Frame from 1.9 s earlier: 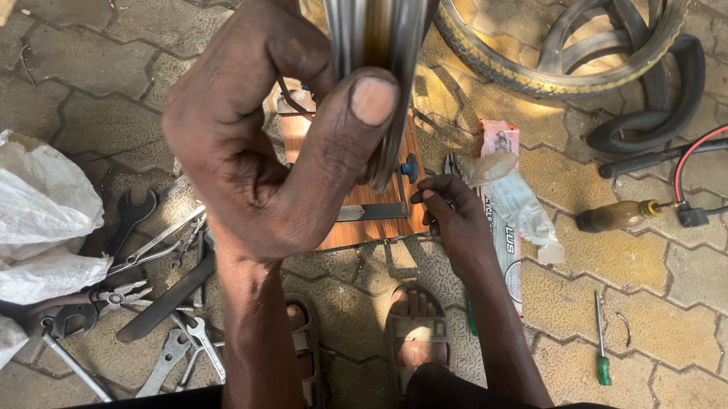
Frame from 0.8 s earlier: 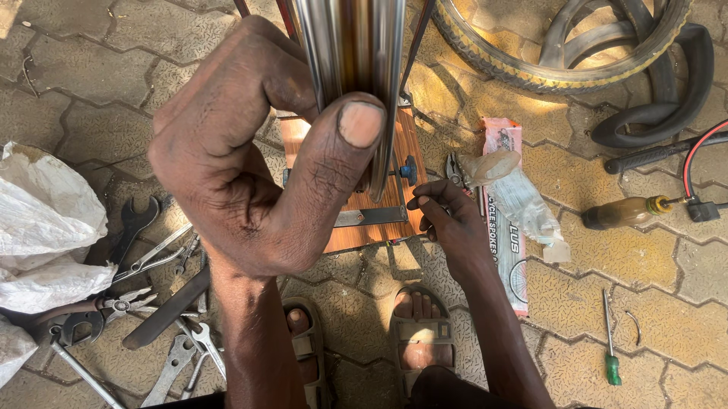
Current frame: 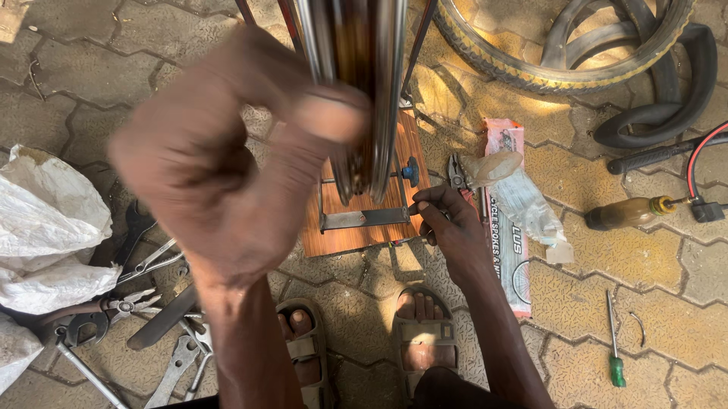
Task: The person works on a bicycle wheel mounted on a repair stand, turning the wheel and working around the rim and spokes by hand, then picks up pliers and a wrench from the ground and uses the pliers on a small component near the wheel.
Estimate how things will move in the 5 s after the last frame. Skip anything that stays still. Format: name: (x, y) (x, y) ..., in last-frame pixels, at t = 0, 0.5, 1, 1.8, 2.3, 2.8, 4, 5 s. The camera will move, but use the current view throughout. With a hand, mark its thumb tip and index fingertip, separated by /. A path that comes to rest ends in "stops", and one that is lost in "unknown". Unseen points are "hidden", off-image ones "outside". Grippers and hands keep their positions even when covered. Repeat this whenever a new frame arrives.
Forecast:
bicycle wheel with bare chrome rim: (358, 74) (406, 51) (490, 9) outside outside outside hidden hidden
round metal spoke wrench: hidden (457, 200) (484, 187) (617, 145) (649, 112) (689, 42) hidden hidden
left hand: (324, 98)/(328, 126) (415, 112)/(400, 114) (505, 78)/(482, 94) (478, 120)/(459, 135) (501, 111)/(500, 130) (573, 151)/(505, 8) unknown
right hand: (422, 206)/(417, 200) (446, 205)/(446, 180) (507, 181)/(484, 180) (589, 186)/(641, 110) (611, 163)/(692, 69) (646, 127)/outside outside unknown

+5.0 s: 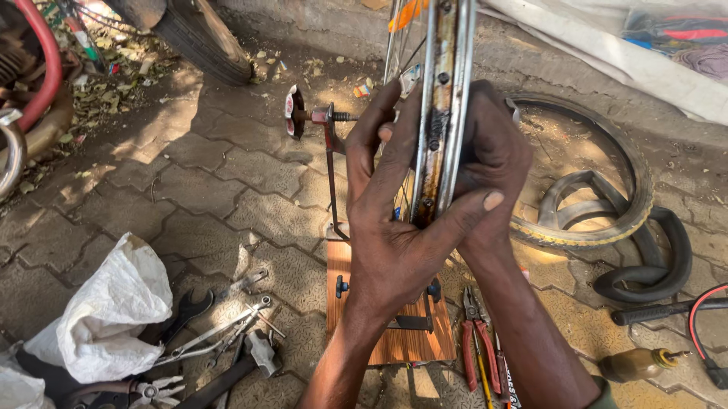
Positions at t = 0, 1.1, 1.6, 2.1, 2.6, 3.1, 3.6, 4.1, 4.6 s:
bicycle wheel with bare chrome rim: (438, 114) (438, 89) (444, 84) (442, 113) (442, 123) (427, 103) (427, 116) (407, 127) (405, 150)
round metal spoke wrench: hidden (464, 104) hidden hidden hidden (478, 75) (436, 97) (389, 122) hidden
left hand: (492, 204)/(419, 114) (464, 182)/(411, 80) (466, 192)/(419, 92) (469, 197)/(423, 107) (466, 198)/(447, 128) (474, 144)/(394, 43) (459, 219)/(393, 125) (371, 180)/(368, 115) (389, 101)/(411, 161)
right hand: (425, 137)/(443, 145) (453, 141)/(486, 95) (442, 103)/(434, 76) (431, 99)/(457, 123) (459, 118)/(472, 128) (467, 99)/(484, 90) (432, 136)/(423, 113) (376, 137)/(407, 132) (382, 164)/(399, 164)

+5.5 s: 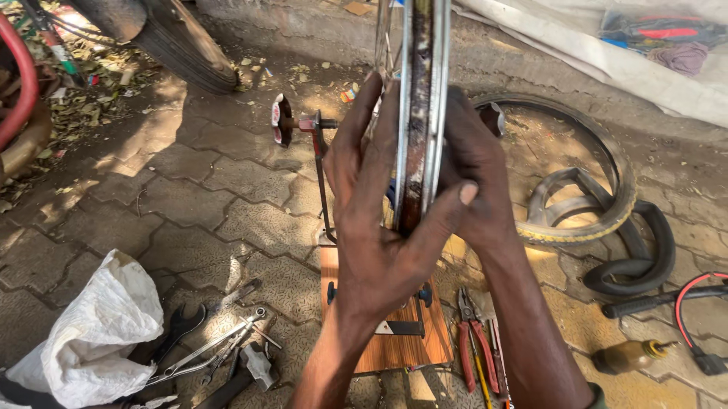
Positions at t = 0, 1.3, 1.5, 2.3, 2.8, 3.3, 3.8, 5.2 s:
bicycle wheel with bare chrome rim: (419, 119) (449, 137) (452, 146) (449, 153) (462, 110) (444, 113) (436, 147) (420, 235)
round metal spoke wrench: hidden hidden hidden (476, 136) (456, 135) (434, 135) (411, 135) (493, 243)
left hand: (459, 200)/(400, 118) (481, 214)/(417, 120) (486, 213)/(425, 121) (467, 77)/(437, 27) (463, 160)/(430, 90) (442, 168)/(391, 98) (376, 142)/(414, 124) (356, 223)/(373, 244)
right hand: (424, 155)/(413, 117) (443, 141)/(441, 136) (456, 133)/(449, 116) (462, 169)/(513, 125) (451, 133)/(457, 90) (422, 132)/(430, 97) (411, 147)/(441, 139) (479, 251)/(486, 244)

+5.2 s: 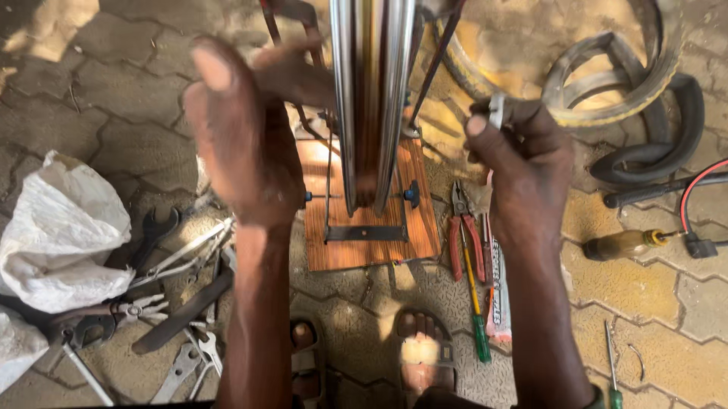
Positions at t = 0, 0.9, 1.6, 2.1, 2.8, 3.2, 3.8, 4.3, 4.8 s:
bicycle wheel with bare chrome rim: (371, 97) (359, 73) (277, 36) (177, 62) (178, 44) (262, 55) (318, 71) (331, 68) (322, 84)
round metal spoke wrench: (496, 111) (449, 183) (417, 202) (380, 213) (376, 210) (395, 208) (390, 228) (396, 230) (405, 236)
left hand: (241, 71)/(295, 116) (298, 64)/(304, 66) (288, 62)/(255, 98) (199, 91)/(159, 141) (200, 89)/(167, 136) (257, 92)/(244, 133) (236, 79)/(286, 118) (312, 94)/(337, 107) (352, 160)/(341, 150)
right hand: (473, 125)/(485, 115) (436, 195)/(439, 197) (407, 205)/(404, 207) (373, 217)/(370, 219) (369, 213)/(365, 220) (386, 210)/(384, 212) (384, 241)/(391, 234) (389, 241)/(397, 232) (398, 248)/(406, 238)

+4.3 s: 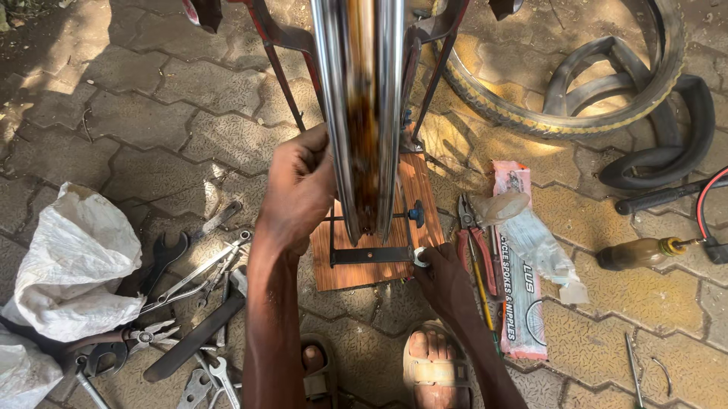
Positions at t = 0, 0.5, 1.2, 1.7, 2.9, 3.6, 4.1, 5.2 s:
bicycle wheel with bare chrome rim: (362, 108) (348, 120) (373, 121) (392, 132) (386, 109) outside hidden outside
round metal spoke wrench: (421, 257) (431, 262) (434, 268) (423, 273) (431, 266) (431, 208) (426, 215) (463, 265)
left hand: (344, 135)/(367, 145) (381, 195)/(367, 182) (367, 157)/(377, 174) (290, 142)/(357, 133) (285, 140)/(310, 129) (325, 329)/(230, 89) unknown
right hand: (415, 268)/(422, 259) (424, 275)/(431, 264) (429, 281)/(436, 267) (417, 284)/(424, 274) (424, 287)/(431, 276) (416, 244)/(422, 220) (414, 245)/(415, 224) (460, 275)/(465, 268)

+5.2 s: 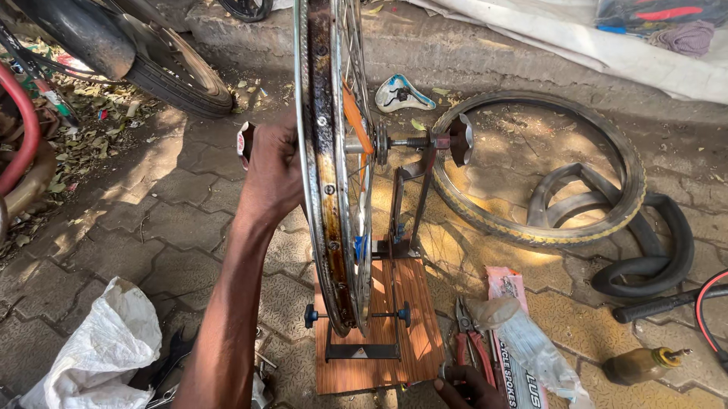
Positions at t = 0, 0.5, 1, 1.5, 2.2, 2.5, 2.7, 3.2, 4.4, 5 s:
bicycle wheel with bare chrome rim: (336, 159) (327, 164) (276, 163) (222, 209) (163, 178) (118, 176) (134, 178) (174, 186) (147, 183) (137, 182)
round metal spoke wrench: (442, 371) (425, 377) hidden hidden (200, 136) (184, 133) (150, 149) (203, 126) (152, 148) (195, 144)
left hand: (328, 136)/(333, 133) (324, 151)/(314, 105) (235, 157)/(259, 120) (286, 233)/(162, 157) (221, 229)/(119, 158) (156, 243)/(131, 187) (177, 230)/(97, 159) (230, 228)/(120, 144) (187, 237)/(146, 193) (183, 246)/(122, 173)
right hand: (439, 382)/(445, 375) (416, 383)/(421, 372) (417, 348)/(428, 321) (269, 161)/(252, 131) (227, 132)/(218, 99) (201, 132)/(201, 103) (146, 168)/(168, 124) (199, 163)/(210, 124) (161, 174)/(160, 127) (196, 152)/(213, 125)

